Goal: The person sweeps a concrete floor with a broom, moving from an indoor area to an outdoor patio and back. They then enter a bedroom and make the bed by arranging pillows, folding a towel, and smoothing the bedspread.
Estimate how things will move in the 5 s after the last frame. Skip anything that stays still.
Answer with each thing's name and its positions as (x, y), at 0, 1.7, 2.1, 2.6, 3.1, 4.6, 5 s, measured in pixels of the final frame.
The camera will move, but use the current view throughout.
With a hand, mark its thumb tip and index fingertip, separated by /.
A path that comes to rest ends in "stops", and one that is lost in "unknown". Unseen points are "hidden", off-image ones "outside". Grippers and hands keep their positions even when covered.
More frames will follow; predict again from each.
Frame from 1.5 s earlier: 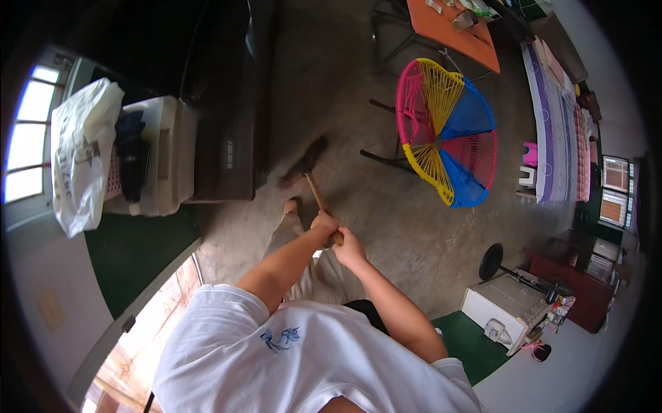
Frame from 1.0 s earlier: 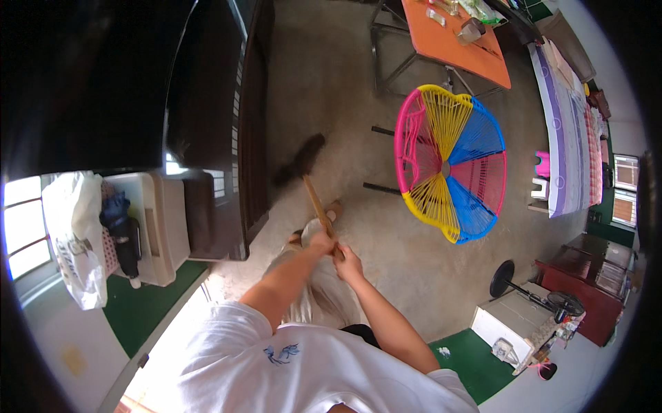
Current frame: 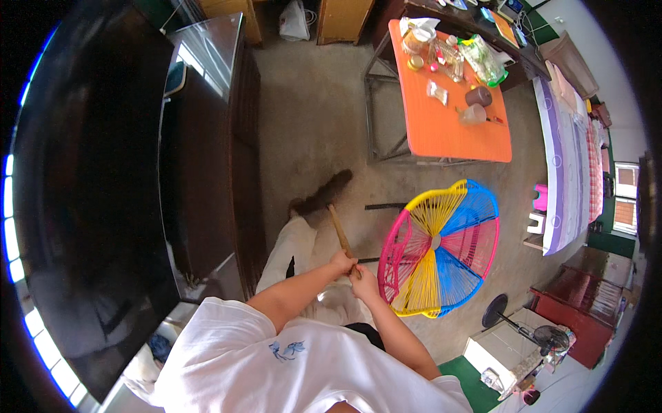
wooden-handled broom: (334, 214) (308, 34) (353, 64) (363, 109) (355, 212) (306, 346) (339, 364)
left hand: (355, 260)/(347, 253) (318, 64)/(311, 65) (345, 97)/(337, 99) (330, 141)/(329, 140) (310, 219)/(306, 218) (283, 328)/(281, 326) (316, 345)/(316, 342)
right hand: (350, 273)/(356, 265) (315, 60)/(318, 61) (335, 87)/(343, 89) (329, 130)/(332, 132) (307, 218)/(310, 217) (278, 332)/(278, 330) (312, 355)/(316, 354)

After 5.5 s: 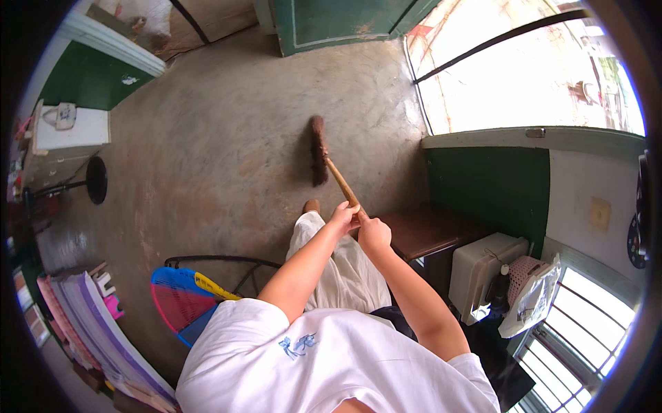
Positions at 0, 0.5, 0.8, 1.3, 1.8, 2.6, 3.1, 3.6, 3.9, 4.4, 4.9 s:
wooden-handled broom: (332, 168) (335, 165) (393, 130) (379, 66) (429, 57) (437, 143) (430, 194) (430, 165) (432, 122) (424, 122) (433, 83)
left hand: (358, 205)/(357, 203) (370, 201)/(367, 202) (406, 167)/(406, 169) (395, 108)/(393, 110) (438, 89)/(436, 91) (429, 140)/(422, 141) (422, 179)/(419, 176) (417, 133)/(415, 132) (426, 77)/(422, 75) (415, 84)/(412, 78) (424, 32)/(421, 33)
right hand: (365, 226)/(361, 218) (385, 218)/(378, 210) (415, 181)/(413, 180) (409, 116)/(404, 111) (449, 88)/(447, 86) (424, 134)/(411, 133) (406, 178)/(403, 183) (411, 140)/(406, 150) (412, 83)/(403, 94) (401, 95)/(395, 102) (411, 52)/(407, 51)

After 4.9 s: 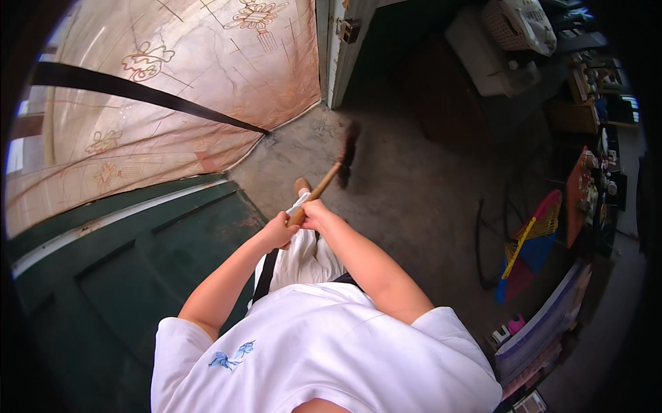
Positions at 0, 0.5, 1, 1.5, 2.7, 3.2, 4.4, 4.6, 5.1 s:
wooden-handled broom: (332, 172) (371, 213) (286, 156) (237, 117) (185, 60) (206, 30) (237, 96) (234, 110) (208, 65)
brown patterned mesh door curtain: (165, 98) (165, 98) (165, 98) (171, 60) (311, 26) (235, 150) stops
left hand: (299, 226)/(292, 221) (343, 248)/(339, 237) (253, 193)/(249, 185) (220, 109)/(220, 106) (143, 82)/(144, 82) (155, 63)/(156, 63) (185, 99)/(193, 98) (182, 109)/(193, 105) (153, 82)/(168, 74)
right hand: (300, 203)/(297, 204) (336, 228)/(334, 230) (252, 183)/(250, 185) (198, 89)/(201, 95) outside/(285, 18) (247, 36)/(249, 51) (211, 106)/(206, 113) (209, 120)/(205, 121) (179, 80)/(183, 83)

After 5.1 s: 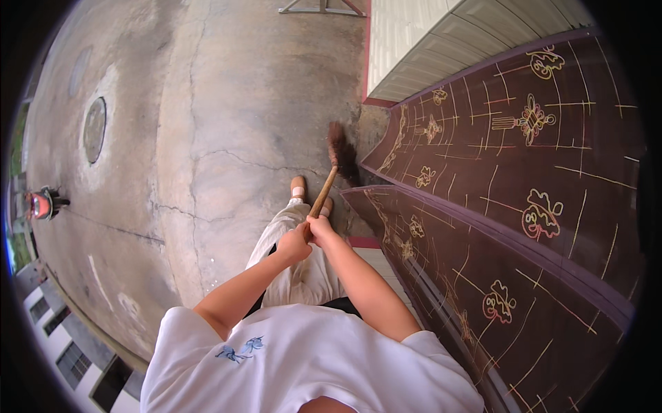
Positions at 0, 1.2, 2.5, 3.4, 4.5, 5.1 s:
wooden-handled broom: (331, 177) (254, 217) (257, 187) (215, 241) (213, 299) (286, 242)
left hand: (306, 246)/(307, 223) (248, 274)/(245, 261) (257, 249)/(251, 242) (246, 292)/(237, 287) (248, 344)/(240, 337) (292, 296)/(288, 290)
right hand: (307, 216)/(310, 214) (251, 247)/(265, 238) (260, 221)/(269, 210) (238, 274)/(239, 254) (241, 325)/(241, 306) (294, 268)/(303, 250)

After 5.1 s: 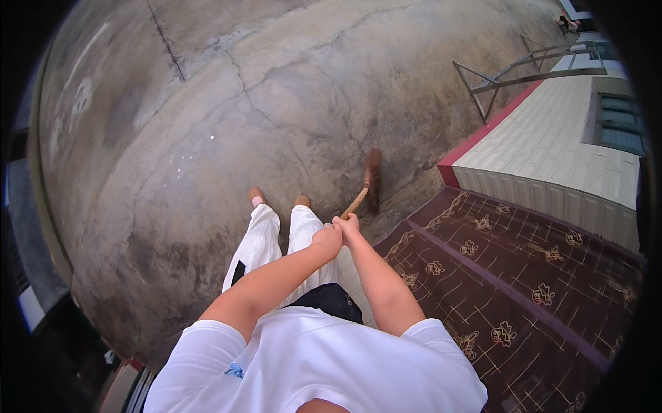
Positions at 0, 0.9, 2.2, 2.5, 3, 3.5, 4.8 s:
wooden-handled broom: (363, 193) (249, 195) (213, 156) (275, 126) (394, 114) (369, 45) (444, 57)
left hand: (333, 239)/(330, 230) (223, 256)/(222, 247) (211, 217)/(203, 206) (248, 195)/(244, 181) (361, 142)/(359, 129) (351, 76)/(347, 64) (455, 96)/(448, 86)
right hand: (332, 218)/(347, 211) (233, 233)/(250, 219) (207, 200)/(220, 192) (247, 173)/(264, 167) (361, 130)/(370, 138) (341, 71)/(348, 77) (435, 88)/(434, 91)

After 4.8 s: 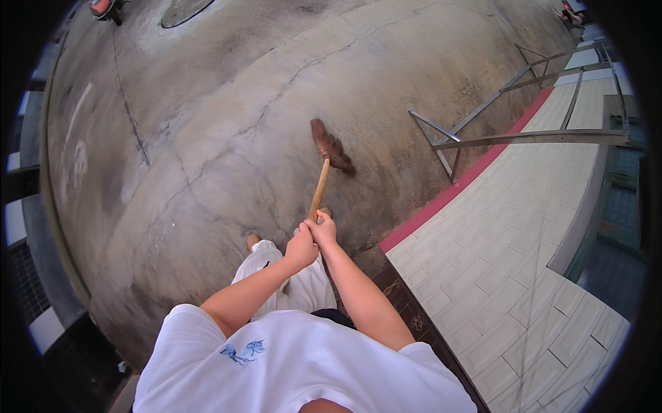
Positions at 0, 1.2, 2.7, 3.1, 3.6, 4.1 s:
wooden-handled broom: (325, 169) (196, 243) (133, 268) (116, 282) (145, 308) (142, 279)
left hand: (313, 244)/(305, 231) (224, 295)/(216, 289) (142, 294)/(142, 292) (122, 294)/(130, 294) (149, 290)/(157, 292) (139, 253)/(148, 259)
right hand: (306, 220)/(317, 213) (222, 273)/(229, 259) (144, 285)/(150, 280) (130, 289)/(133, 279) (131, 299)/(137, 296) (126, 253)/(128, 257)

